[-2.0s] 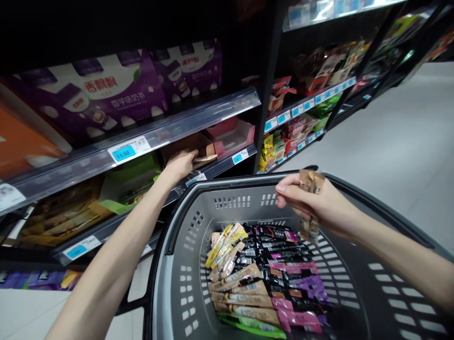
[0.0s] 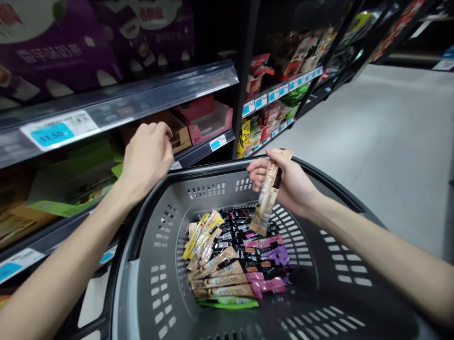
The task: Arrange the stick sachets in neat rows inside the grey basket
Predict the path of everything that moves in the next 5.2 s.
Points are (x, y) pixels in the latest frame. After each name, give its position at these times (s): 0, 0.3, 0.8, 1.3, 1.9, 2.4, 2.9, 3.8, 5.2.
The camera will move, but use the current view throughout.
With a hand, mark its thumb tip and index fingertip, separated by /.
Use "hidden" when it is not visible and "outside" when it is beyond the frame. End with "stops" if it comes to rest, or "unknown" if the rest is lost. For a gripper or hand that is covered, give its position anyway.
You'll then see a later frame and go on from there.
beige milk tea sachet: (268, 192) (255, 199) (232, 185) (232, 199) (226, 198) (225, 197) (239, 176) hidden hidden
left hand: (169, 144)/(173, 141) (245, 218)/(235, 200) (228, 197)/(229, 222) (234, 212)/(231, 210) (230, 209)/(225, 209) (226, 204)/(221, 201) (216, 200)/(218, 194) (167, 157)/(165, 157) (173, 177)/(182, 168)
right hand: (262, 149)/(252, 171) (253, 156)/(247, 181) (234, 191)/(233, 180) (229, 208)/(230, 193) (229, 213)/(228, 199) (226, 212)/(230, 205) (233, 185)/(234, 188) (231, 202)/(231, 205) (234, 272)/(222, 266)

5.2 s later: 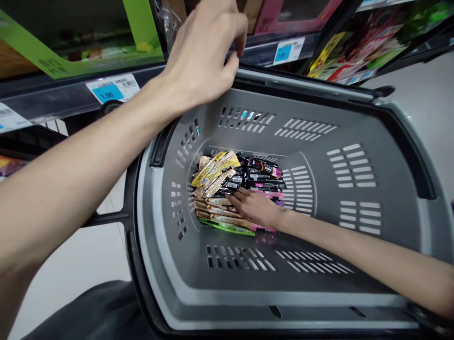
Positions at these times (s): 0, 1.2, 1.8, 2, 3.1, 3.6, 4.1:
beige milk tea sachet: hidden (259, 145) (319, 85) (327, 125) (295, 137) (309, 174) (312, 181)
beige milk tea sachet: hidden hidden (309, 72) (324, 143) (267, 147) (279, 133) (285, 146)
beige milk tea sachet: hidden hidden (332, 97) (343, 142) (305, 157) (317, 173) (322, 173)
left hand: (229, 54)/(237, 52) (290, 117)/(301, 84) (341, 122)/(308, 133) (352, 153)/(331, 163) (263, 166)/(266, 139) (303, 104)/(282, 92) (298, 129)/(290, 99)
right hand: (240, 207)/(227, 199) (268, 148)/(271, 153) (430, 51)/(362, 71) (381, 91)/(335, 90) (279, 157)/(286, 149) (278, 158)/(277, 151) (291, 144)/(279, 135)

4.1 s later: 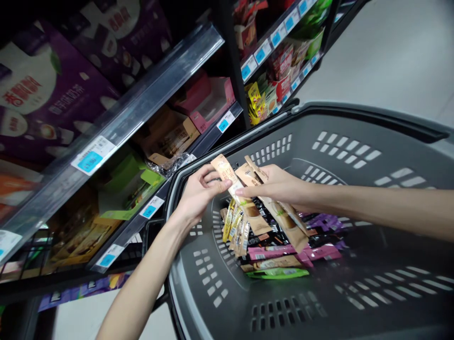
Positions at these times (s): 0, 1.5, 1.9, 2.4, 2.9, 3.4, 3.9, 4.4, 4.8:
beige milk tea sachet: (275, 206) (245, 203) (234, 194) (220, 190) (229, 191) (217, 175) (182, 172) (253, 210) (212, 181)
beige milk tea sachet: (240, 194) (230, 204) (219, 197) (222, 197) (220, 204) (215, 183) (184, 178) (253, 215) (213, 186)
beige milk tea sachet: (278, 196) (270, 198) (263, 201) (251, 203) (246, 195) (242, 152) (239, 150) (181, 136) hidden
left hand: (235, 184)/(226, 166) (248, 192)/(245, 178) (236, 178)/(234, 169) (244, 181)/(235, 176) (255, 199)/(249, 188) (239, 179)/(236, 186) (194, 169)/(207, 183) (259, 240)/(251, 228) (229, 207)/(226, 201)
right hand: (236, 194)/(235, 187) (236, 177)/(246, 185) (243, 164)/(240, 178) (249, 162)/(238, 175) (247, 159)/(240, 167) (249, 147)/(249, 118) (249, 150)/(240, 148) (175, 138)/(176, 130) (173, 155)/(172, 150)

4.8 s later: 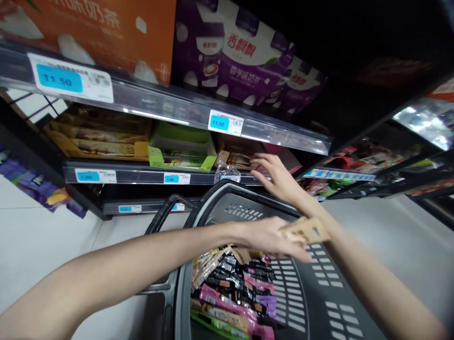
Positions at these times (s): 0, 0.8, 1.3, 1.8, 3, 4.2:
beige milk tea sachet: (302, 232) (265, 241) (285, 233) (296, 232) stops
beige milk tea sachet: (298, 235) (261, 241) (269, 223) (280, 223) stops
left hand: (312, 265)/(298, 254) (283, 232)/(281, 223) (277, 226)/(278, 215) (286, 228)/(277, 216) (281, 224)/(279, 220) (280, 224)/(279, 222)
right hand: (253, 171)/(249, 164) (261, 260)/(256, 245) (270, 237)/(266, 233) (281, 232)/(277, 233) (279, 235)/(273, 230) (277, 240)/(274, 229)

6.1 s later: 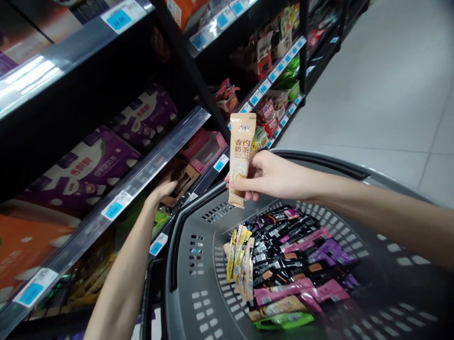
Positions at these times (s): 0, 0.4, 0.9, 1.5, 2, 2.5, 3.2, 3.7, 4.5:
beige milk tea sachet: (240, 160) (239, 167) (235, 188) (236, 201) (236, 203) (234, 200) (237, 200) (237, 204) (234, 201)
left hand: (182, 178)/(178, 174) (183, 180)/(178, 177) (237, 218)/(239, 208) (246, 233)/(245, 209) (244, 228)/(239, 210) (233, 218)/(232, 217) (241, 230)/(238, 220) (244, 232)/(239, 231) (249, 234)/(242, 222)
right hand: (229, 188)/(230, 189) (227, 196)/(228, 193) (223, 203)/(231, 211) (226, 210)/(234, 217) (227, 203)/(237, 215) (234, 226)/(227, 209) (231, 224)/(234, 211) (230, 224)/(241, 221) (236, 224)/(229, 213)

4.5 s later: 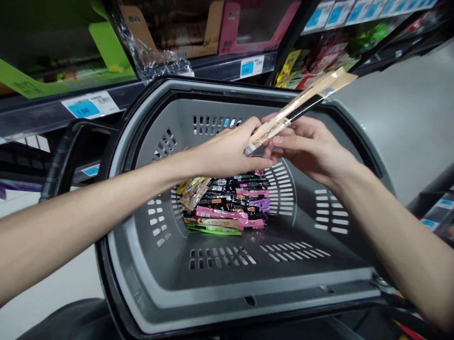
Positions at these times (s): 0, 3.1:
left hand: (271, 161)/(265, 146) (219, 171)/(223, 165)
right hand: (270, 142)/(264, 125) (219, 196)/(206, 194)

